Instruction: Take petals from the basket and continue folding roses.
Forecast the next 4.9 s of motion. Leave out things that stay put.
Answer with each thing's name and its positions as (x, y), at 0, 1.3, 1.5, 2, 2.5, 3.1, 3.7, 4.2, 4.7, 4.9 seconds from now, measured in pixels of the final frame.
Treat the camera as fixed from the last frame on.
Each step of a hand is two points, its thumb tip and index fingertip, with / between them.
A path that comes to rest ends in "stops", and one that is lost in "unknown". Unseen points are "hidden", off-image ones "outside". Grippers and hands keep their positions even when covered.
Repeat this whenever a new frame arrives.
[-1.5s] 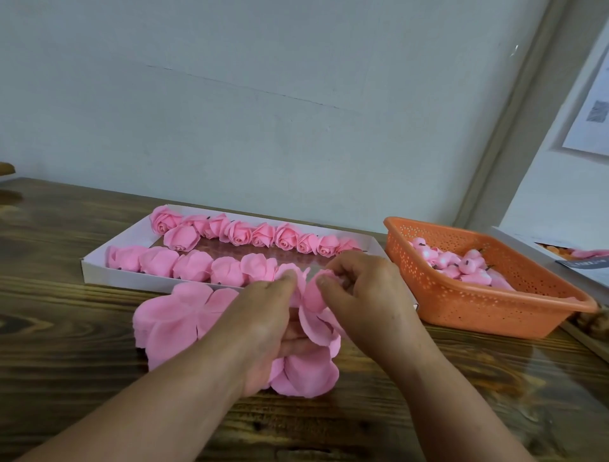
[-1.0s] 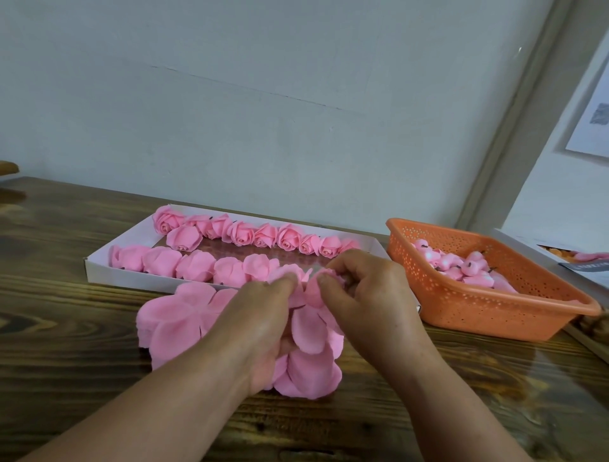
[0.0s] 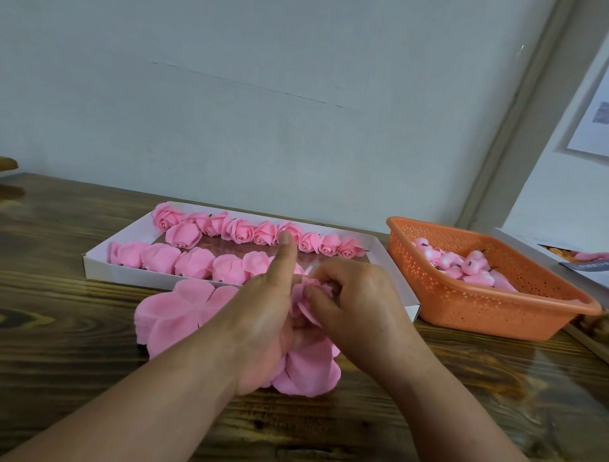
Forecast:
pink folded rose: (304, 297) (330, 314) (331, 313) (330, 296) (328, 298) (311, 301) (314, 302) (326, 286) (327, 287) (324, 279)
left hand: (292, 232)/(353, 299) (329, 293)/(323, 295) (327, 291)/(324, 296) (375, 330)/(353, 273) (299, 279)/(328, 279) (288, 239)/(350, 277) (278, 224)/(353, 282) (314, 286)/(310, 269) (327, 290)/(336, 271) (323, 284)/(337, 275)
right hand: (306, 282)/(309, 292) (319, 272)/(326, 284) (325, 275)/(329, 287) (337, 270)/(342, 281) (344, 277)/(342, 287) (313, 286)/(315, 296) (298, 304)/(309, 302) (341, 267)/(348, 281) (331, 265)/(333, 285) (338, 275)/(328, 274)

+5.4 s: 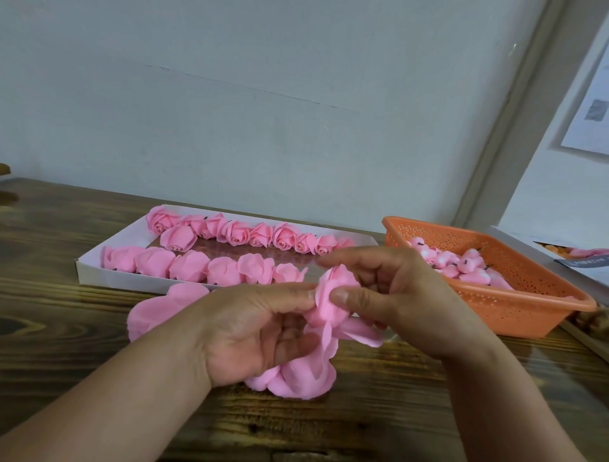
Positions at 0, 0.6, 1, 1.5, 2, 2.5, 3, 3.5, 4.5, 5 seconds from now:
pink folded rose: (333, 298) (326, 311) (336, 289) (334, 288) (325, 294) (320, 297) (329, 283) (323, 286) (322, 282) (309, 264)
left hand: (327, 307)/(342, 308) (317, 298)/(331, 315) (300, 305)/(326, 281) (330, 306)/(339, 289) (324, 294)/(334, 286) (325, 290)/(316, 291) (318, 278)/(333, 254) (313, 274)/(330, 249) (323, 285)/(332, 286) (312, 271)/(326, 271)
right hand: (330, 299)/(314, 270) (328, 306)/(325, 302) (340, 283)/(339, 281) (342, 276)/(341, 276) (327, 288)/(327, 287) (321, 296)/(320, 295) (334, 274)/(337, 283) (326, 273)/(328, 282) (338, 241)/(322, 264) (311, 302)/(315, 266)

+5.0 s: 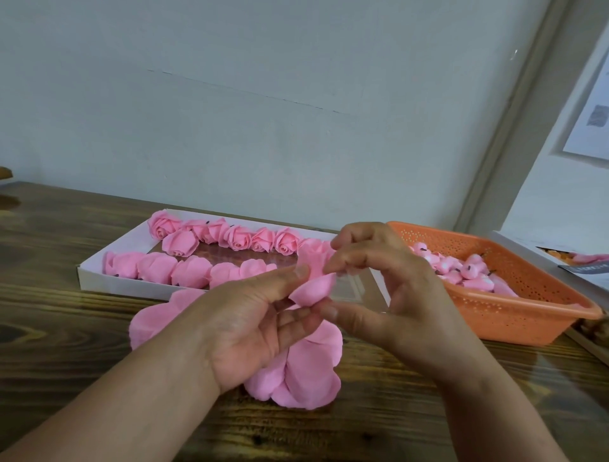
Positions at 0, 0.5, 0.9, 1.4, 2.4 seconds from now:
pink folded rose: (314, 272) (322, 274) (320, 273) (326, 273) (328, 271)
left hand: (317, 280)/(331, 279) (332, 289)/(343, 277) (330, 283)/(343, 275) (324, 265)/(347, 272) (323, 275)/(341, 281)
right hand: (316, 311)/(320, 275) (322, 289)/(336, 291) (324, 280)/(336, 290) (325, 276)/(337, 287) (336, 279)/(353, 284)

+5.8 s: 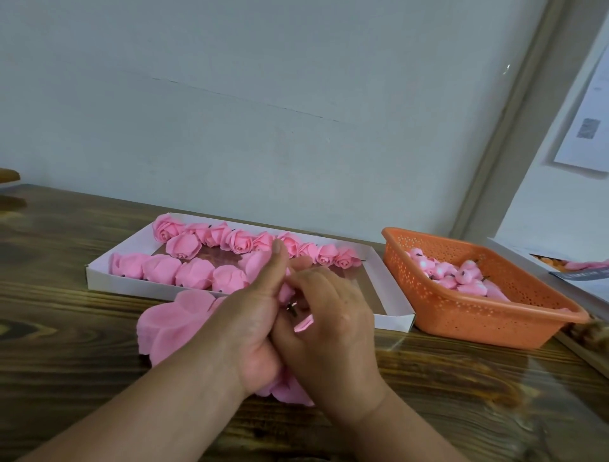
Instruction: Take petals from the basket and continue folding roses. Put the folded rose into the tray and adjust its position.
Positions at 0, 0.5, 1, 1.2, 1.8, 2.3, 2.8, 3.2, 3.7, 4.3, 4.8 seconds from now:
pink folded rose: hidden hidden hidden hidden hidden (321, 280) (312, 287) (310, 290) (317, 289) (324, 287) (324, 287)

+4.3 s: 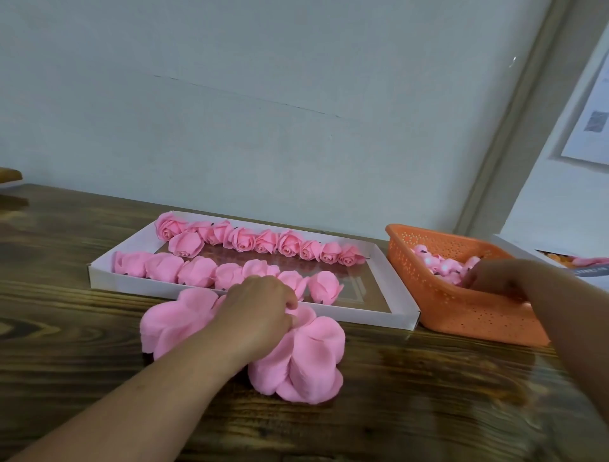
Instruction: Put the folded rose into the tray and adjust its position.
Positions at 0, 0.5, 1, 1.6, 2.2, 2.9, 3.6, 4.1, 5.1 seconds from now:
pink five-lobed petal sheet: (299, 343) (300, 342) (301, 338) (305, 319) (303, 307) (304, 278) (303, 284) (308, 291) (314, 298)
pink bud with short stem: hidden hidden (463, 262) (479, 220) (324, 323) (329, 290) (343, 286) (337, 293) (335, 286)
left hand: (297, 311)/(294, 322) (287, 304)/(292, 308) (286, 305)/(292, 315) (292, 279)/(298, 275) (301, 269)/(296, 286) (302, 252)/(339, 265) (296, 267)/(306, 268) (303, 272)/(318, 278) (307, 275)/(323, 282)
right hand: (459, 288)/(464, 283) (449, 285)/(446, 280) (466, 272)/(469, 271) (470, 218)/(467, 218) (324, 332)/(310, 318) (323, 302)/(319, 297) (336, 293)/(331, 288) (330, 300)/(324, 296) (330, 296)/(328, 253)

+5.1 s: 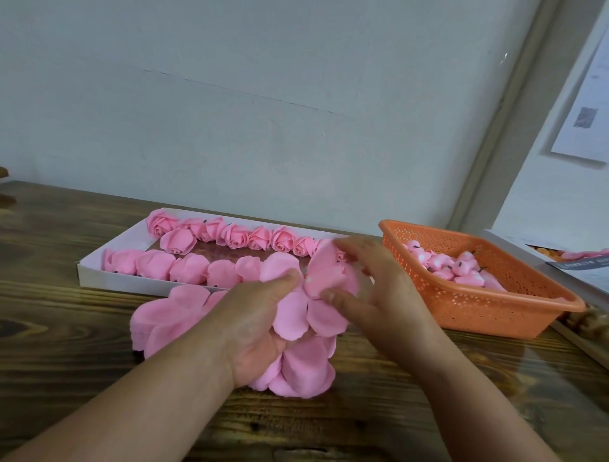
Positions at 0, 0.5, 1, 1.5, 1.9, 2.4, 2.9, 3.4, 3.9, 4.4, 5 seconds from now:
pink five-lobed petal sheet: (306, 293) (309, 299) (313, 299) (311, 299) (307, 303) (305, 304) (310, 310) (311, 308) (314, 311) (318, 317) (321, 292)
pink bud with short stem: (326, 281) (329, 280) (330, 276) (328, 274) (319, 277) (312, 283) (318, 284) (315, 284) (316, 284) (324, 289) (335, 267)
left hand: (299, 270)/(315, 278) (313, 285)/(322, 287) (316, 285)/(331, 291) (314, 285)/(325, 288) (304, 276)/(315, 275) (297, 266)/(312, 294) (301, 271)/(314, 276) (312, 282)/(320, 275) (317, 282)/(326, 281) (320, 289)/(320, 293) (301, 277)/(318, 281)
right hand: (322, 291)/(319, 248) (319, 296)/(324, 280) (317, 293)/(319, 274) (319, 286)/(316, 278) (307, 285)/(308, 288) (304, 290)/(299, 273) (315, 289)/(318, 280) (314, 293)/(316, 268) (335, 288)/(325, 293) (325, 294)/(315, 275) (334, 272)/(333, 260)

